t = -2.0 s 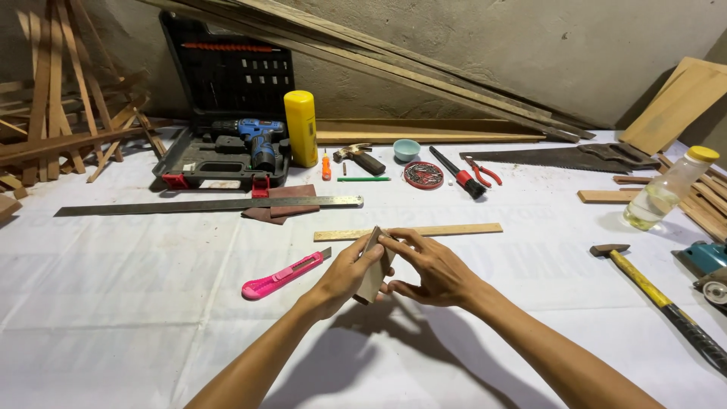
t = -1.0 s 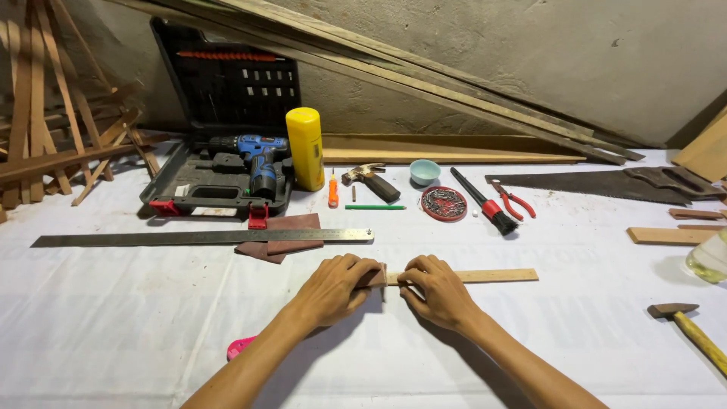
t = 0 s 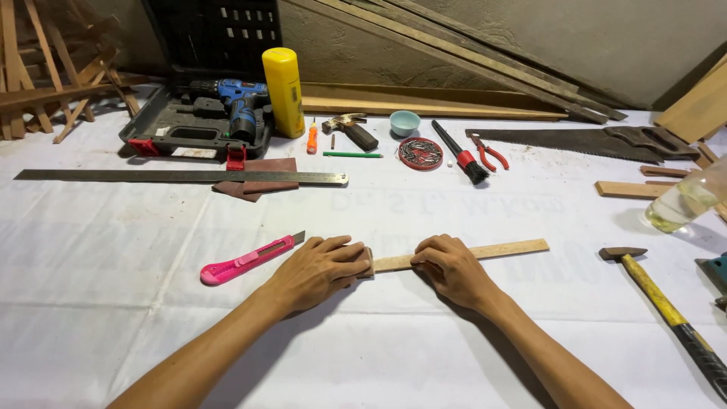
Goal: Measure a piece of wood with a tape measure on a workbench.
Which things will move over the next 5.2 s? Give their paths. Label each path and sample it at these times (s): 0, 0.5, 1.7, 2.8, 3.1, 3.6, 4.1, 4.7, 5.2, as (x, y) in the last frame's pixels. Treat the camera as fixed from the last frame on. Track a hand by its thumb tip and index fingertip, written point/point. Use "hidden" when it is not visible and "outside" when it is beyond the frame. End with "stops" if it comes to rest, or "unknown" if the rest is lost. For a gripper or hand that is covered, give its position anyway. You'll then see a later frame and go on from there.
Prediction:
folded brown sandpaper: (362, 264) (394, 257) (352, 258) (352, 257) (383, 244) (369, 253) (405, 245) (361, 254) (405, 243)
left hand: (353, 284)/(367, 268) (388, 274)/(400, 260) (340, 276)/(356, 262) (343, 275)/(357, 265) (375, 262)/(388, 252) (359, 271)/(374, 261) (399, 263)/(412, 253) (349, 274)/(364, 262) (395, 259)/(410, 248)
right hand: (422, 271)/(416, 264) (419, 267)/(419, 263) (415, 262)/(411, 253) (419, 261)/(412, 253) (419, 259)/(416, 250) (421, 262)/(421, 253) (425, 255)/(418, 237) (435, 262)/(426, 253) (430, 258)/(424, 243)

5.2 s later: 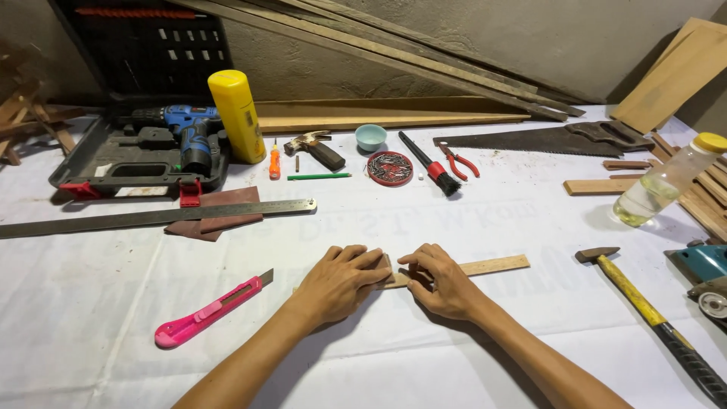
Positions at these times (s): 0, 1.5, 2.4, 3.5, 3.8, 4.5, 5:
folded brown sandpaper: (382, 269) (400, 271) (487, 259) (491, 256) (489, 257) (483, 260) (471, 263)
left hand: (373, 288)/(388, 274) (388, 293)/(408, 273) (480, 278)/(493, 264) (485, 274)/(501, 262) (483, 275)/(496, 263) (472, 278)/(488, 267) (459, 283)/(476, 271)
right hand: (409, 283)/(402, 267) (430, 279)/(416, 262) (512, 265)/(507, 262) (519, 260)/(510, 245) (520, 262)/(512, 253) (524, 262)/(510, 253) (529, 262)/(517, 256)

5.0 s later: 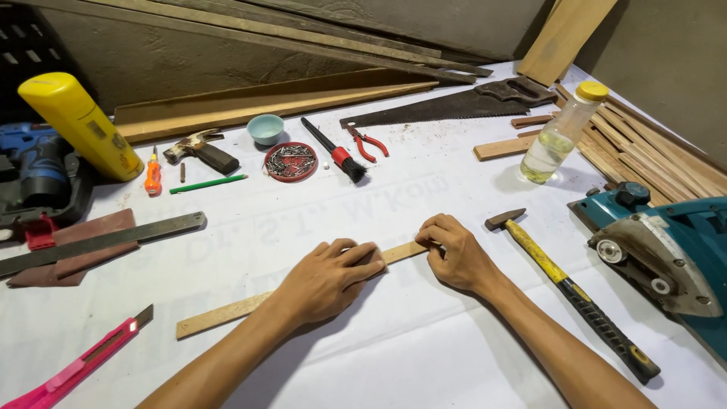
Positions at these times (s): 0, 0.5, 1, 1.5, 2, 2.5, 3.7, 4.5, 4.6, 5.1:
folded brown sandpaper: (374, 260) (385, 255) (418, 240) (344, 270) (424, 236) (358, 260) (299, 284) (229, 295) (231, 296) (236, 300)
thin light wooden strip: (319, 282) (321, 281) (323, 283) (325, 275) (322, 287) (326, 270) (314, 282) (303, 281) (304, 282) (308, 276)
left hand: (363, 284)/(381, 267) (373, 277)/(391, 261) (405, 264)/(423, 243) (331, 295)/(354, 273) (412, 261)/(432, 241) (343, 290)/(367, 265) (292, 308)/(310, 290) (224, 327)/(237, 298) (228, 322)/(237, 297) (228, 331)/(243, 301)
right hand: (435, 247)/(422, 243) (441, 240)/(421, 234) (444, 236)/(431, 231) (437, 251)/(429, 240) (444, 240)/(435, 210) (437, 242)/(433, 237) (353, 275)/(359, 257) (265, 300)/(266, 292) stops

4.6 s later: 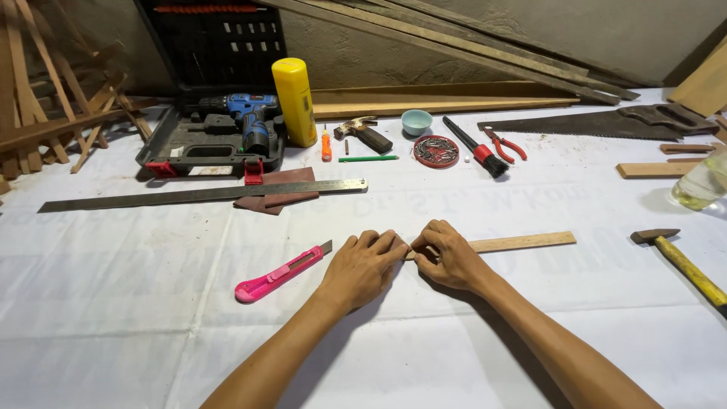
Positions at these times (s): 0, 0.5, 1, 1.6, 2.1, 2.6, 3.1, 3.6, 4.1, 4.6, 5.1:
folded brown sandpaper: (398, 247) (400, 251) (382, 252) hidden hidden hidden hidden hidden hidden hidden hidden
left hand: (393, 266)/(401, 249) (392, 274)/(405, 254) (379, 275)/(387, 257) (361, 269)/(357, 253) (352, 273)/(351, 256) (344, 268)/(347, 253) (347, 262)/(347, 252) (339, 270)/(342, 257) (338, 262)/(343, 245) (332, 276)/(337, 260) (345, 260)/(349, 246)
right hand: (419, 257)/(418, 251) (418, 255)/(420, 251) (425, 255)/(424, 251) (369, 261)/(370, 251) (374, 257)/(380, 252) (371, 261)/(379, 255) (368, 263)/(376, 257) (370, 256)/(378, 250) (367, 263)/(375, 257) (370, 255)/(377, 251) (372, 264)/(379, 258)

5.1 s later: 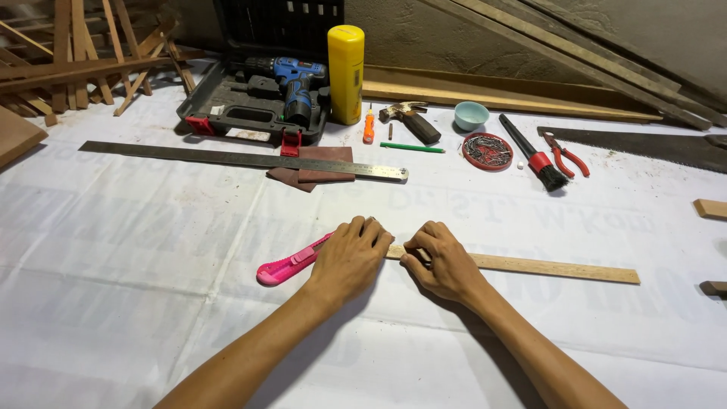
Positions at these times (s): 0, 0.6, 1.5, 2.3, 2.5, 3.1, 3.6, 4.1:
folded brown sandpaper: hidden hidden (367, 244) (377, 247) (380, 245) (389, 240) (391, 241) hidden
left hand: (376, 250)/(382, 236) (381, 253)/(384, 239) (368, 267)/(374, 247) (374, 266)/(378, 251) (375, 264)/(380, 246) (381, 263)/(386, 248) (388, 257)/(386, 240) (378, 262)/(380, 248)
right hand: (403, 259)/(410, 254) (402, 257)/(409, 253) (403, 255)/(410, 249) (402, 252)/(409, 248) (400, 258)/(408, 253) (407, 241)/(414, 237) (396, 261)/(403, 254) (402, 253)/(409, 247)

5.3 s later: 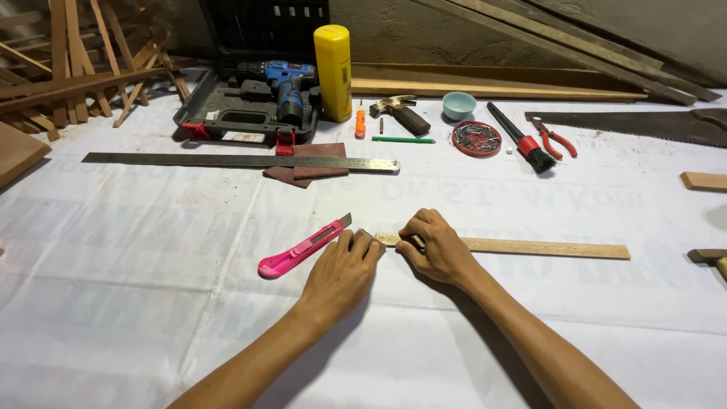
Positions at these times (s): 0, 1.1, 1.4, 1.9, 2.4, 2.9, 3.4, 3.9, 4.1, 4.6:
folded brown sandpaper: (373, 242) (362, 244) (379, 241) (377, 251) (380, 277) (447, 267) (452, 258) (425, 243) (426, 213) (409, 226)
left hand: (372, 258)/(371, 248) (361, 268)/(367, 242) (372, 257)/(377, 239) (377, 263)/(372, 253) (380, 259)/(391, 247) (432, 235)/(438, 227) (444, 259)/(442, 241) (415, 257)/(416, 235) (410, 238)/(391, 224) (413, 248)/(412, 200)
right hand: (397, 246)/(406, 241) (396, 249)/(404, 245) (395, 248)/(403, 242) (396, 245)/(403, 241) (422, 269)/(404, 234) (490, 255)/(464, 231) (476, 245)/(466, 215) (456, 241)/(458, 237) (451, 240)/(455, 238) (447, 256)/(449, 242)

